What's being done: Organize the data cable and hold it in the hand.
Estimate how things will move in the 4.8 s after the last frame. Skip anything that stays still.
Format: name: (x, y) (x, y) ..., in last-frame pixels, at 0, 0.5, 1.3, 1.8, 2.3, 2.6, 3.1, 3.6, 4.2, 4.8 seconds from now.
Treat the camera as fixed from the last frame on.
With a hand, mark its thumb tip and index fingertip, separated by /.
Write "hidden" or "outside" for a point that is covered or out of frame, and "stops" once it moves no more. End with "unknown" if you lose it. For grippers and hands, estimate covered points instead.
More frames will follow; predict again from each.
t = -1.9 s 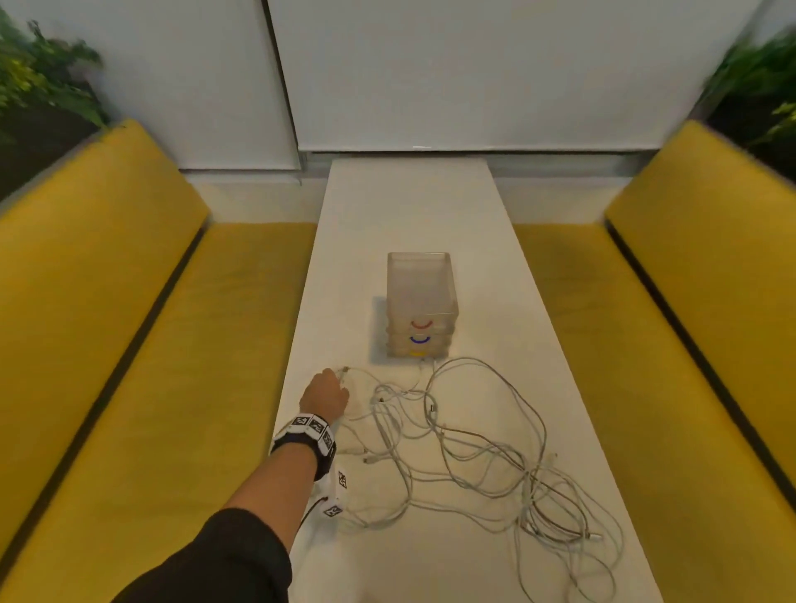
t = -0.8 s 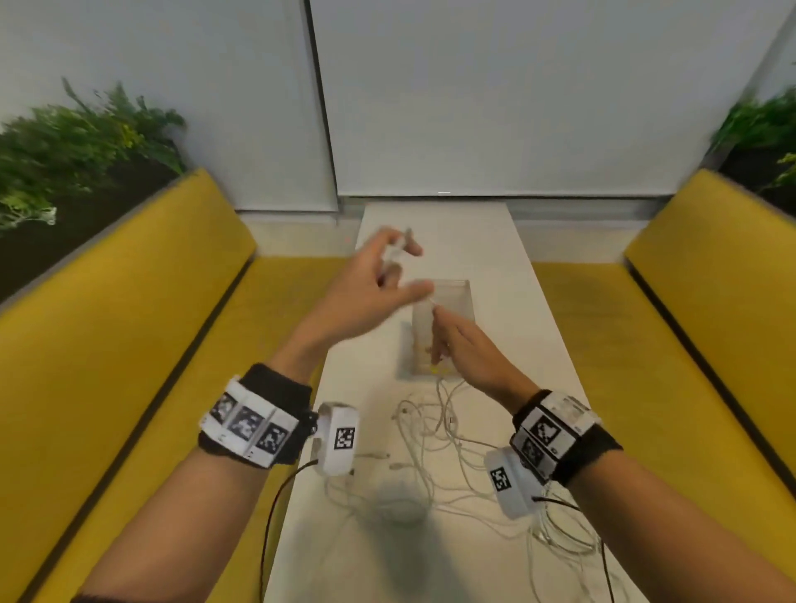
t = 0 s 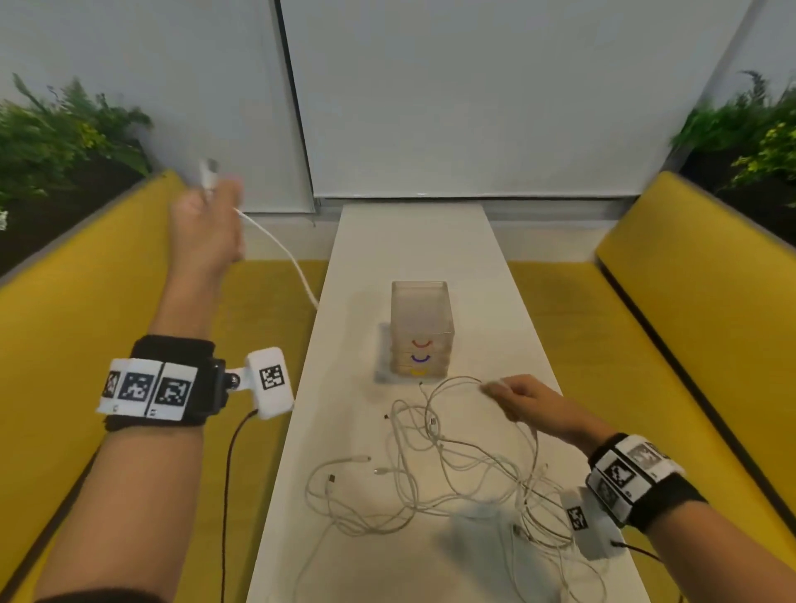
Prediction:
bunch of white data cables: (292, 261) (353, 384) (350, 418) (398, 337) (398, 325) (384, 297) (383, 300) (365, 285) (350, 295) (424, 311)
left hand: (236, 179)/(231, 209) (348, 322)/(351, 333) (357, 375)/(346, 378) (413, 308)/(404, 327) (416, 288)/(408, 303) (341, 202)/(359, 222) (293, 201)/(311, 223) (179, 131)/(217, 149) (170, 127)/(201, 140) (434, 315)/(404, 336)
right hand: (479, 387)/(509, 410) (445, 394)/(445, 402) (413, 386)/(423, 396) (408, 326)/(412, 324) (406, 322)/(408, 325) (416, 361)/(424, 362) (436, 318)/(451, 336) (461, 370)/(470, 381) (475, 371)/(483, 389) (437, 327)/(456, 344)

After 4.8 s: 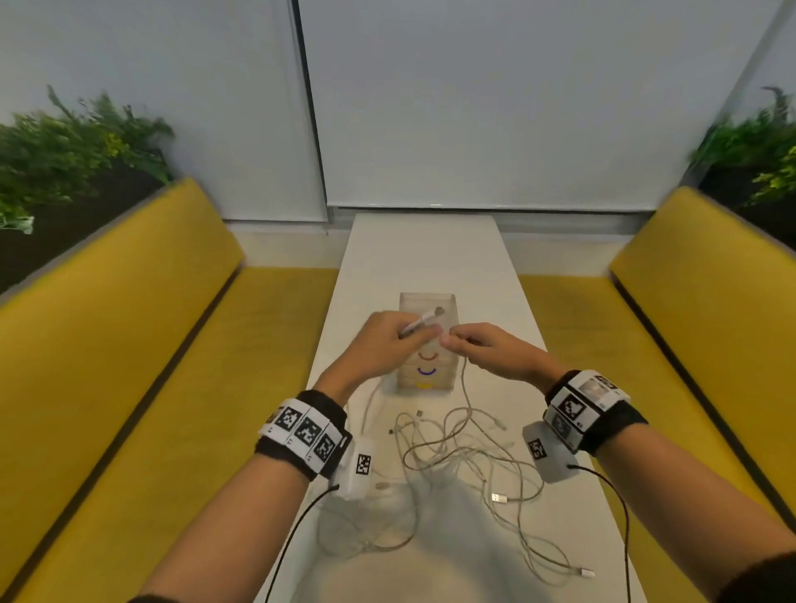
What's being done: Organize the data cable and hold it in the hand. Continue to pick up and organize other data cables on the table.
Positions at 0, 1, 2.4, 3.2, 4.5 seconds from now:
bunch of white data cables: (429, 326) (357, 374) (346, 391) (390, 318) (365, 305)
left hand: (439, 330)/(408, 350) (396, 307)/(411, 341) (372, 332)/(371, 336) (373, 253)/(382, 285) (327, 205)/(317, 227)
right hand: (442, 342)/(461, 360) (570, 415)/(551, 409) (419, 348)/(416, 339) (418, 346)/(442, 369) (461, 373)/(461, 394)

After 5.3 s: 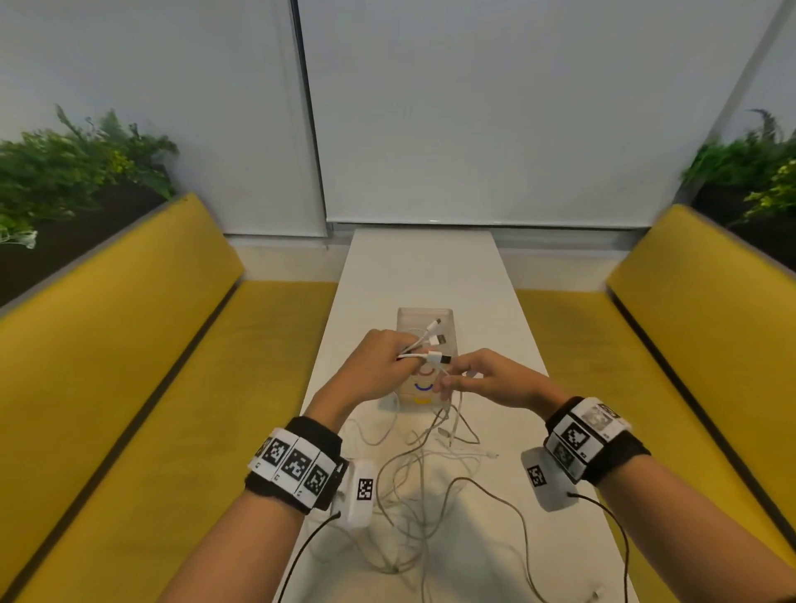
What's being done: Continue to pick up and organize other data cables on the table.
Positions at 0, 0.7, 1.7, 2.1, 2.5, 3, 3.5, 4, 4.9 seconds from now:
bunch of white data cables: (429, 367) (418, 318) (431, 356) (432, 352) (431, 347) (423, 326) (404, 313) (411, 344) (355, 378)
grey data cable: (466, 480) (432, 487) (431, 487) (422, 486) (416, 483) (420, 483) (413, 484) (416, 486) (463, 515)
left hand: (418, 359)/(417, 375) (379, 267)/(381, 282) (439, 329)/(435, 341) (435, 316)/(437, 327) (436, 319)/(441, 332) (407, 296)/(418, 311) (367, 271)/(382, 283) (393, 322)/(399, 340) (393, 327)/(364, 338)
right hand: (441, 381)/(438, 395) (447, 371)/(440, 387) (442, 367)/(427, 366) (456, 344)/(435, 352) (454, 352)/(443, 339) (445, 342)/(447, 349) (449, 353)/(466, 376) (470, 326)/(476, 351) (495, 377)/(485, 338)

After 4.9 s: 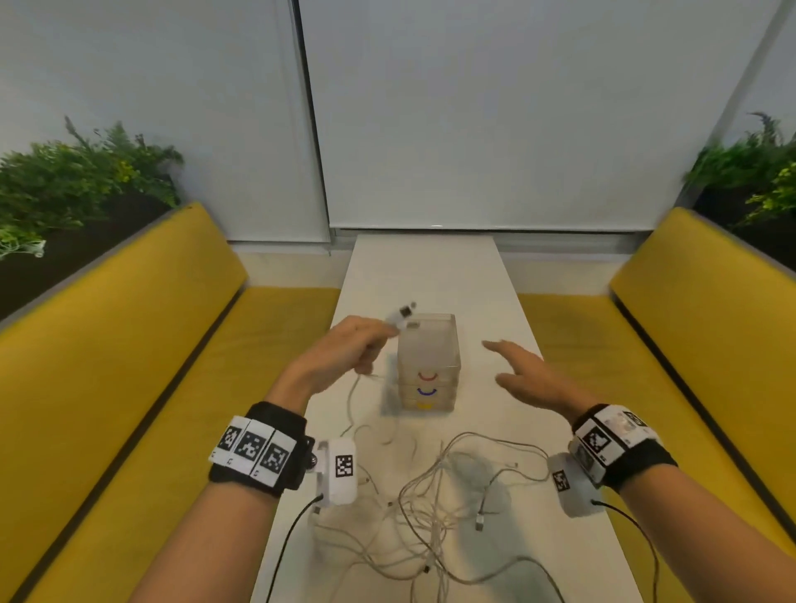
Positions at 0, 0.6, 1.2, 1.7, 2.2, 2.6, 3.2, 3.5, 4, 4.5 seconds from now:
bunch of white data cables: (357, 383) (381, 319) (322, 325) (354, 359) (335, 338) (288, 347) (345, 360) (344, 373) (358, 377) (357, 375)
grey data cable: (429, 479) (429, 479) (429, 479) (429, 479) (429, 479) (429, 479) (429, 479) (448, 492) (448, 480) (414, 500)
left hand: (394, 332)/(366, 344) (252, 218)/(265, 252) (71, 230)/(59, 242) (271, 228)/(275, 267) (157, 213)/(169, 252) (87, 226)/(113, 262) (335, 252)/(336, 284) (350, 275)/(348, 301) (362, 291)/(356, 317) (380, 293)/(362, 317)
right hand: (497, 381)/(486, 342) (435, 370)/(459, 385) (476, 409)/(509, 411) (482, 418)/(481, 375) (524, 414)/(539, 424) (570, 437)/(576, 452) (492, 495)/(478, 506) (467, 510)/(455, 512) (457, 494)/(461, 486) (450, 400)/(469, 414)

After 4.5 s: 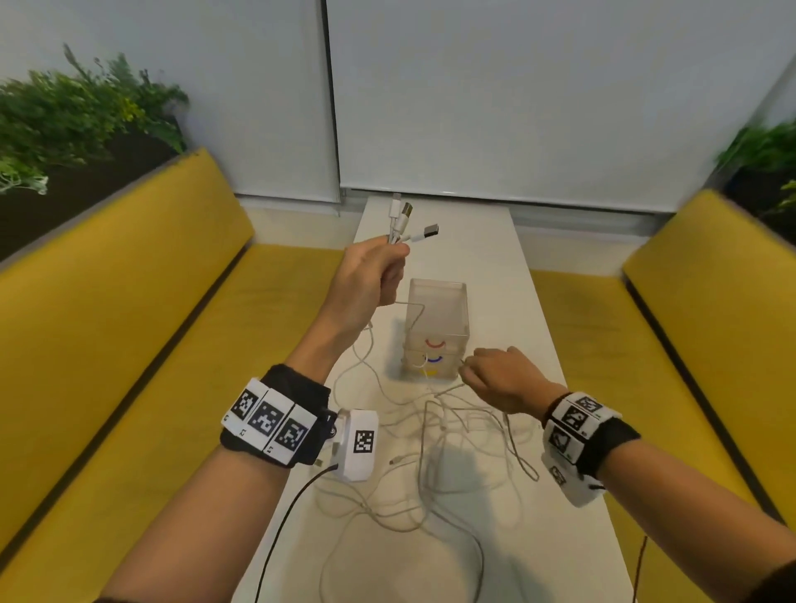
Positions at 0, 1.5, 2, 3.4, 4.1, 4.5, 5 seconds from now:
bunch of white data cables: (373, 333) (368, 290) (331, 319) (418, 332) (367, 315) (339, 304) (428, 374)
grey data cable: (425, 460) (432, 426) (386, 374) (391, 419) (396, 417) (421, 398) (432, 397)
left hand: (402, 250)/(383, 274) (352, 183)/(352, 206) (321, 227)/(321, 236) (431, 298)/(437, 308) (363, 226)/(368, 252) (323, 183)/(340, 201) (482, 320)/(458, 343)
right hand: (460, 368)/(478, 383) (475, 339)/(477, 330) (369, 467)/(356, 460) (440, 282)/(441, 282) (405, 338)/(405, 336) (482, 341)/(482, 359) (458, 328)/(448, 333)

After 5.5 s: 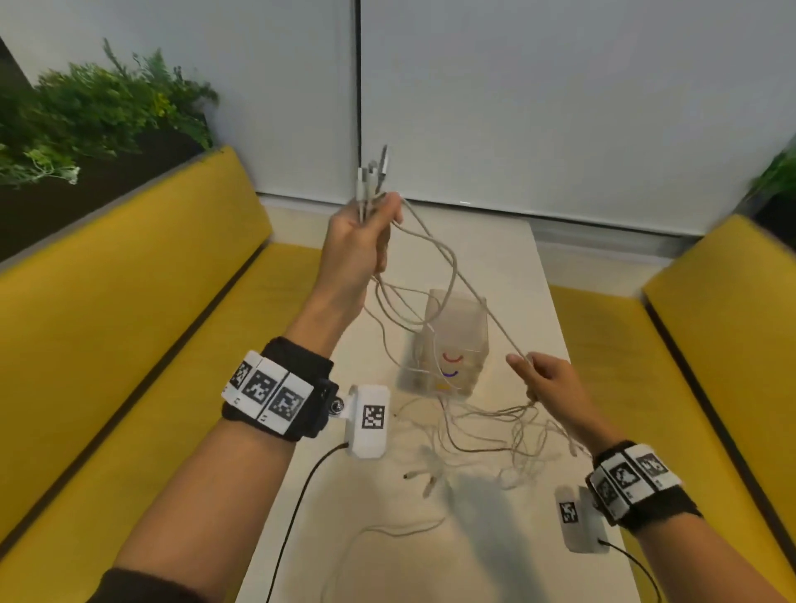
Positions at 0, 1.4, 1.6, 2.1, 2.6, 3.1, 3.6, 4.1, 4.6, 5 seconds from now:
bunch of white data cables: (410, 305) (386, 309) (382, 310) (415, 335) (404, 330) (389, 335) (397, 352) (385, 351) (397, 362) (434, 377)
grey data cable: (479, 429) (458, 437) (451, 439) (455, 436) (455, 432) (458, 439) (451, 442) (446, 438) hidden hidden
thin white data cable: (386, 531) (386, 531) (386, 531) (386, 531) (386, 531) (386, 531) (386, 531) (391, 526) (409, 496) (444, 468)
left hand: (396, 200)/(400, 225) (366, 213)/(372, 223) (360, 212)/(370, 227) (428, 238)/(430, 255) (425, 235)/(427, 266) (376, 200)/(382, 232) (412, 237)/(407, 270) (396, 239)/(388, 273) (428, 268)/(429, 284) (467, 311)/(474, 308)
right hand: (509, 354)/(532, 386) (530, 353)/(524, 365) (557, 369)/(554, 356) (500, 442)/(500, 440) (482, 487)/(487, 492) (560, 391)/(563, 388) (450, 485)/(439, 483) (426, 486)/(425, 480) (438, 407)/(452, 402) (473, 298)/(471, 285)

